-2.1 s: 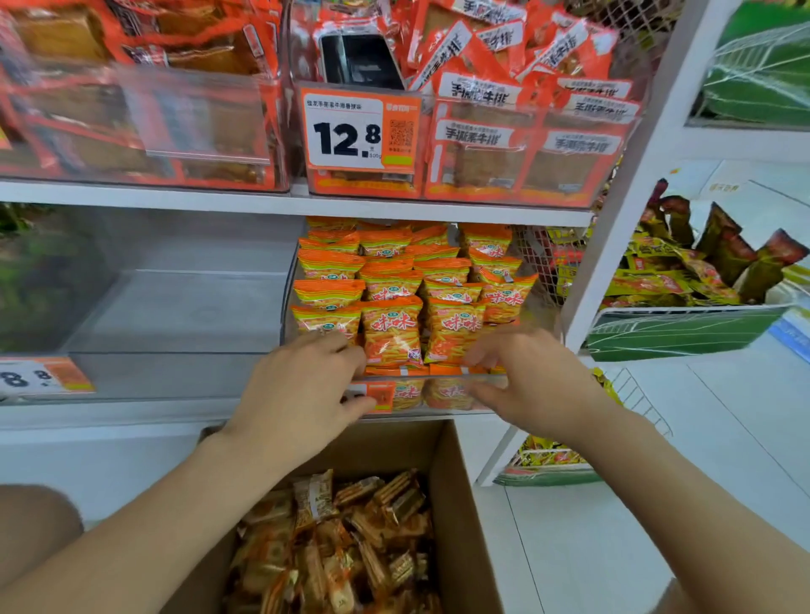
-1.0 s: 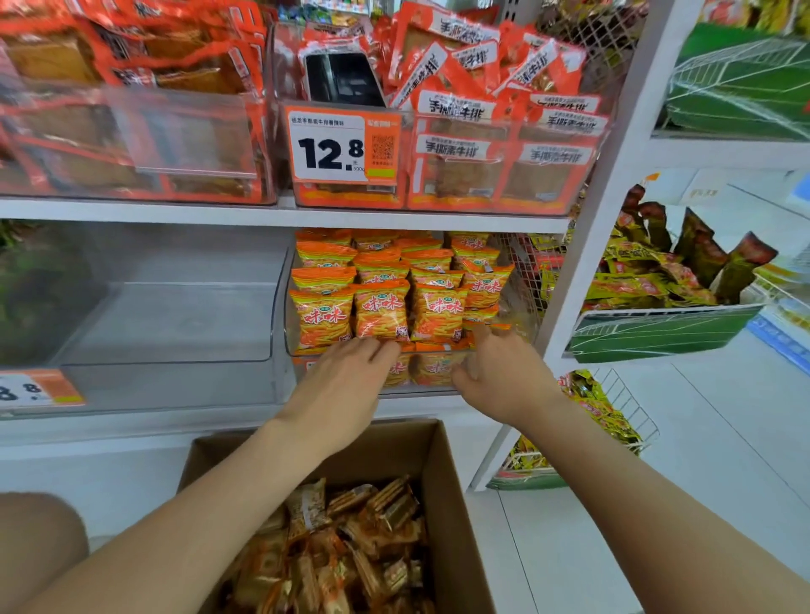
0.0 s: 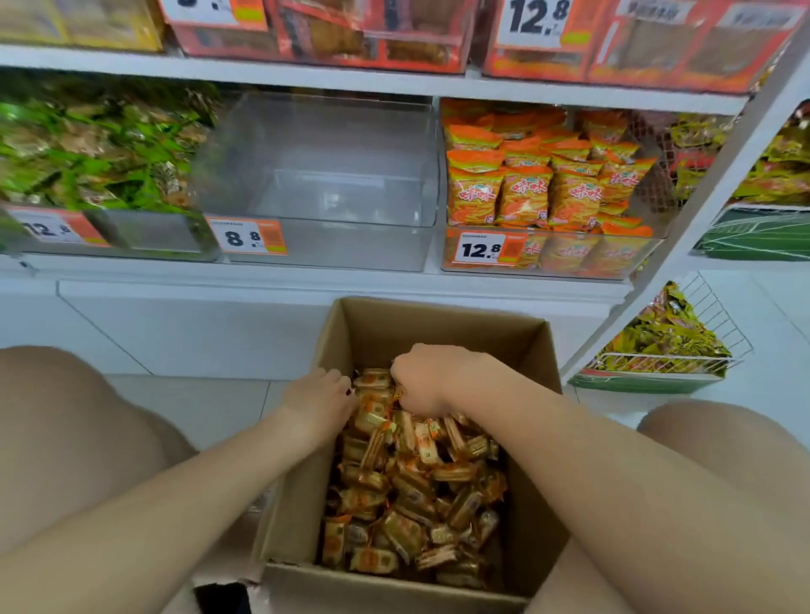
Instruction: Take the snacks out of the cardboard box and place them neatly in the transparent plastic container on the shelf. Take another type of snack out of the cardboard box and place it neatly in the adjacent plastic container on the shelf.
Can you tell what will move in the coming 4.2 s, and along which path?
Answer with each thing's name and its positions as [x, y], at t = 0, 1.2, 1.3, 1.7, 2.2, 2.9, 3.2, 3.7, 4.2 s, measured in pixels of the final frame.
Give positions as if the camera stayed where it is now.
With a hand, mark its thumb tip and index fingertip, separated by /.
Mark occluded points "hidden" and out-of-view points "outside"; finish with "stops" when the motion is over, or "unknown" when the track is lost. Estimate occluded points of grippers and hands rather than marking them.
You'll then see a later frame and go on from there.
clear plastic bin with 8.8 price tag: [323, 184] [331, 189] [334, 189] [327, 192] [321, 201] stops
pair of orange-edged biscuit packets: hidden hidden hidden hidden hidden hidden hidden [342, 377] [289, 245]
left hand: [341, 405]/[344, 395] [275, 235]/[269, 216] [272, 232]/[269, 215] [266, 240]/[262, 226] [261, 283]/[269, 267] [290, 441]/[317, 409] [295, 438]/[319, 425] [319, 398]/[325, 379] [285, 265]/[293, 218]
right hand: [406, 394]/[412, 393] [380, 225]/[380, 224] [394, 226]/[382, 222] [402, 240]/[380, 229] [367, 273]/[356, 261] [377, 397]/[382, 383] [372, 413]/[383, 409] [373, 400]/[384, 357] [319, 280]/[320, 251]

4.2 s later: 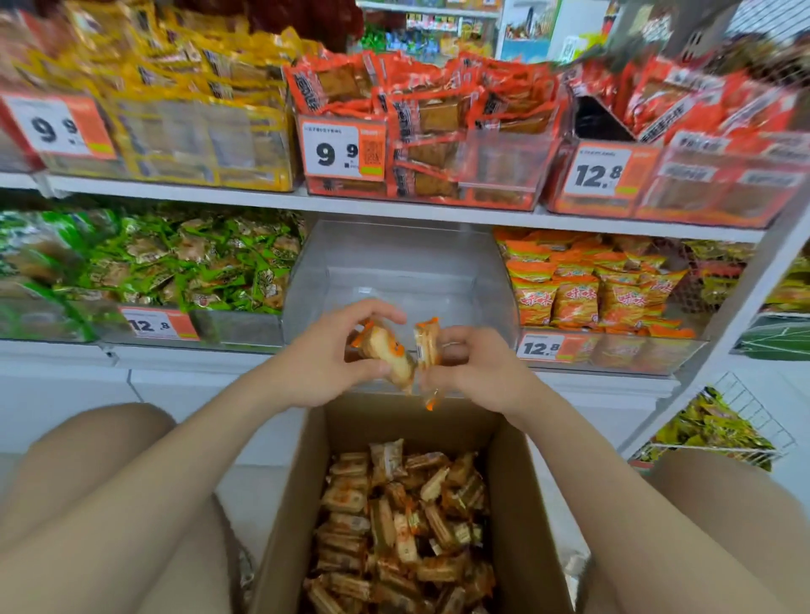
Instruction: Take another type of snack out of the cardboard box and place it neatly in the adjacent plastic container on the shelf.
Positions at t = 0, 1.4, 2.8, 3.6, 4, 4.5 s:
pair of orange-edged biscuit packets: [406, 356] [425, 319] [345, 287] stops
left hand: [393, 370]/[404, 330] [420, 344]/[413, 303] [308, 277]/[297, 251] [368, 418]/[342, 425] [356, 498]/[362, 500] [392, 526]/[409, 502]
right hand: [420, 383]/[418, 356] [456, 304]/[460, 315] [352, 292]/[358, 279] [390, 376]/[383, 381] [433, 486]/[439, 492] [417, 535]/[427, 522]

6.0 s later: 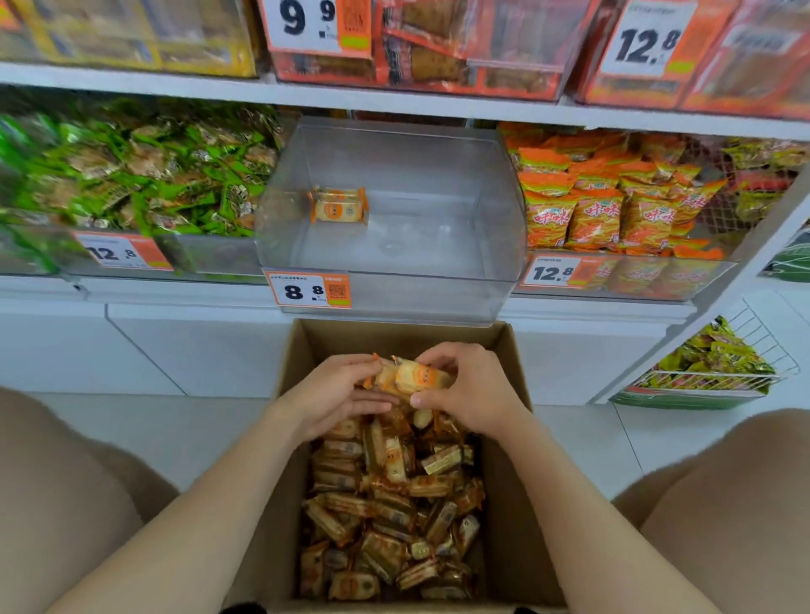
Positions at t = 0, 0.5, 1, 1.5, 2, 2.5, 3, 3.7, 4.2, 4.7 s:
pair of orange-edged biscuit packets: [405, 377] [367, 273] [344, 229] [324, 217] [332, 225] stops
pair of orange-edged biscuit packets: hidden hidden hidden hidden hidden hidden [391, 452] [407, 410] [391, 369] [388, 250]
left hand: [383, 365]/[400, 372] [349, 280]/[361, 247] [278, 202]/[263, 178] [271, 207]/[266, 177] [304, 227]/[298, 226] [347, 420]/[346, 427] [374, 468]/[391, 421] [368, 422]/[386, 409] [373, 368]/[384, 348] [379, 270]/[371, 231]
right hand: [410, 403]/[417, 365] [376, 304]/[376, 261] [358, 243]/[358, 229] [347, 230]/[348, 223] [360, 218]/[353, 211] [408, 424]/[403, 423] [390, 472]/[385, 469] [422, 399]/[423, 391] [397, 375]/[396, 331] [380, 238]/[382, 234]

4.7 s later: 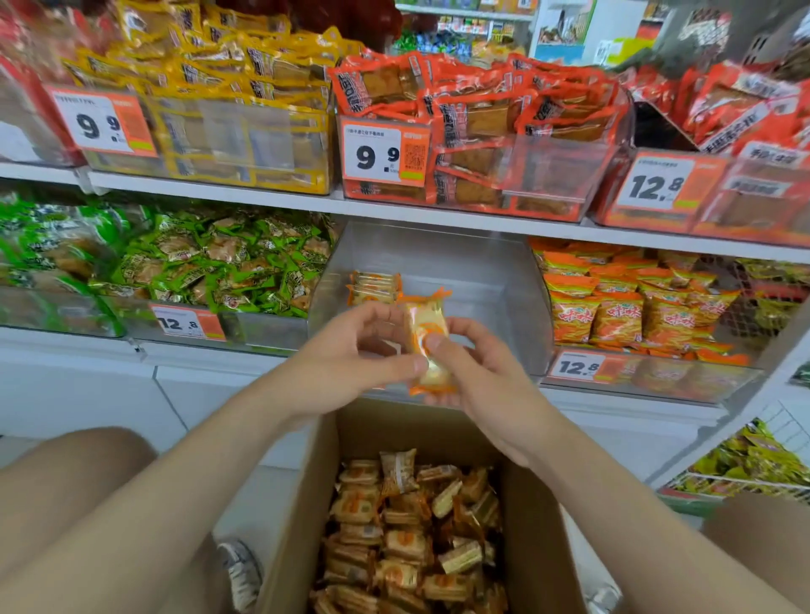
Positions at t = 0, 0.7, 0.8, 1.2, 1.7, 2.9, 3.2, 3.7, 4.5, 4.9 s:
pair of orange-edged biscuit packets: [371, 297] [392, 309] [392, 310] [391, 299] [374, 296] stops
pair of orange-edged biscuit packets: [427, 342] [414, 346] [406, 346] [390, 322] [380, 313] [367, 330] stops
orange and yellow snack bag: [397, 471] [397, 471] [397, 471] [397, 471] [397, 471] [396, 463] [404, 469] [461, 470] [744, 315] [695, 318]
left hand: [423, 366]/[416, 329] [371, 315]/[387, 307] [373, 313]/[391, 304] [361, 304]/[374, 298] [366, 324]/[364, 325] [379, 516]/[423, 476] [407, 507]/[413, 483] [467, 476]/[465, 448] [670, 353]/[660, 329] [647, 342]/[641, 302]
right hand: [426, 339]/[425, 331] [411, 357]/[415, 333] [412, 357]/[414, 324] [386, 325]/[411, 302] [387, 321]/[406, 314] [493, 503]/[488, 506] [492, 510]/[482, 511] [496, 477]/[493, 431] [767, 322]/[772, 294] [738, 322]/[715, 299]

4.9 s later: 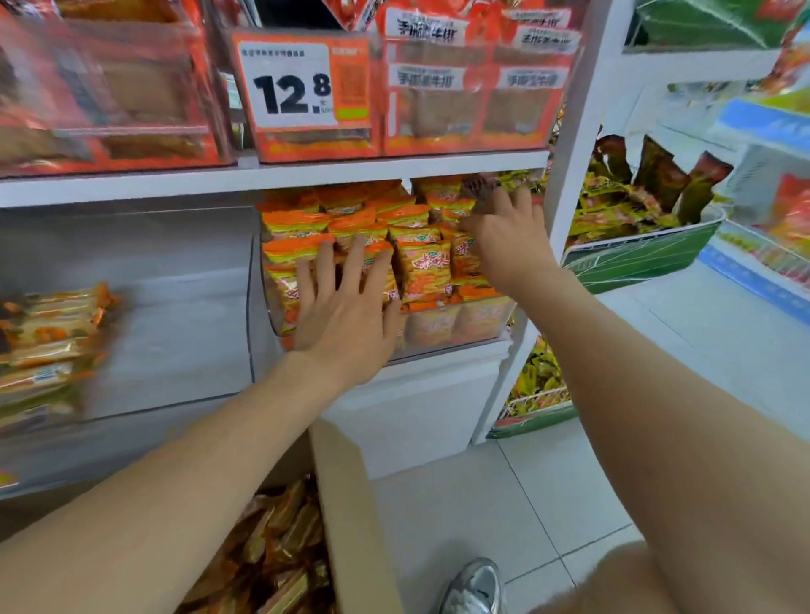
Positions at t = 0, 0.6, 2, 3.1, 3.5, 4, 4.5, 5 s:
pair of orange-edged biscuit packets: [35, 390] [35, 390] [35, 390] [35, 390] [35, 390] [35, 390] [35, 390] [54, 375]
pair of orange-edged biscuit packets: hidden hidden outside outside outside outside [14, 342] [83, 407]
left hand: [394, 298]/[382, 251] [344, 362]/[353, 340] outside outside outside outside outside [1, 412]/[35, 383]
right hand: [495, 247]/[471, 227] [424, 310]/[405, 304] outside/[288, 591] outside [226, 571]/[213, 562] [59, 570]/[43, 531] [32, 356]/[64, 297] [123, 412]/[100, 392]

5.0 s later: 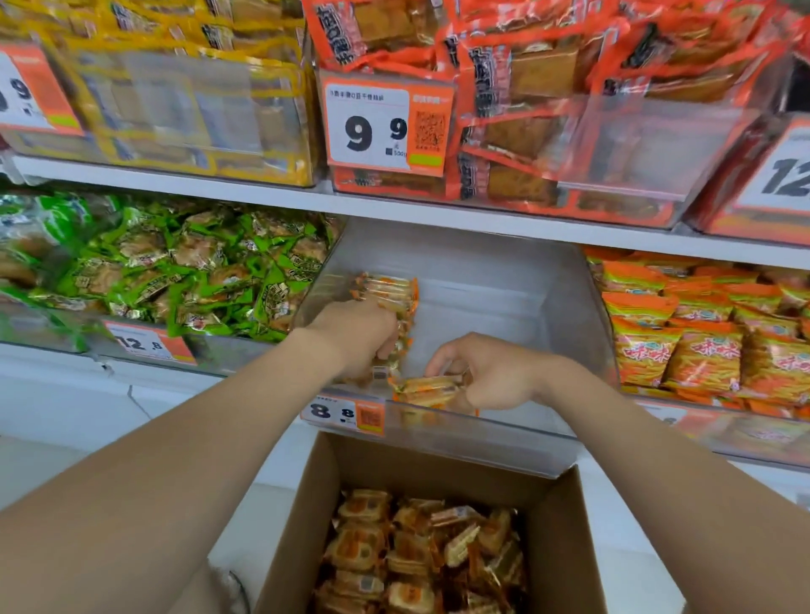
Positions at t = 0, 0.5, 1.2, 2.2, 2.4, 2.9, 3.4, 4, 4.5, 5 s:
pair of orange-edged biscuit packets: [391, 349] [392, 332] [370, 324] [378, 347] stops
pair of orange-edged biscuit packets: [429, 391] [398, 364] [360, 351] [370, 385] stops
pair of orange-edged biscuit packets: hidden hidden hidden hidden hidden hidden [407, 579] [425, 543] [419, 530] [457, 371]
left hand: [361, 368]/[383, 353] [358, 323]/[375, 317] [309, 299]/[325, 268] [360, 363]/[352, 384] [372, 362]/[371, 376] outside/[395, 607] outside/[403, 605] [396, 548]/[395, 541] [415, 522]/[421, 479] [365, 355]/[387, 363]
right hand: [450, 405]/[428, 379] [405, 382]/[409, 341] [354, 366]/[397, 311] [415, 337]/[426, 318] [433, 406]/[413, 419] [464, 603]/outside [428, 597]/[410, 557] [439, 556]/[442, 530] [417, 577]/[419, 511] [460, 401]/[479, 373]

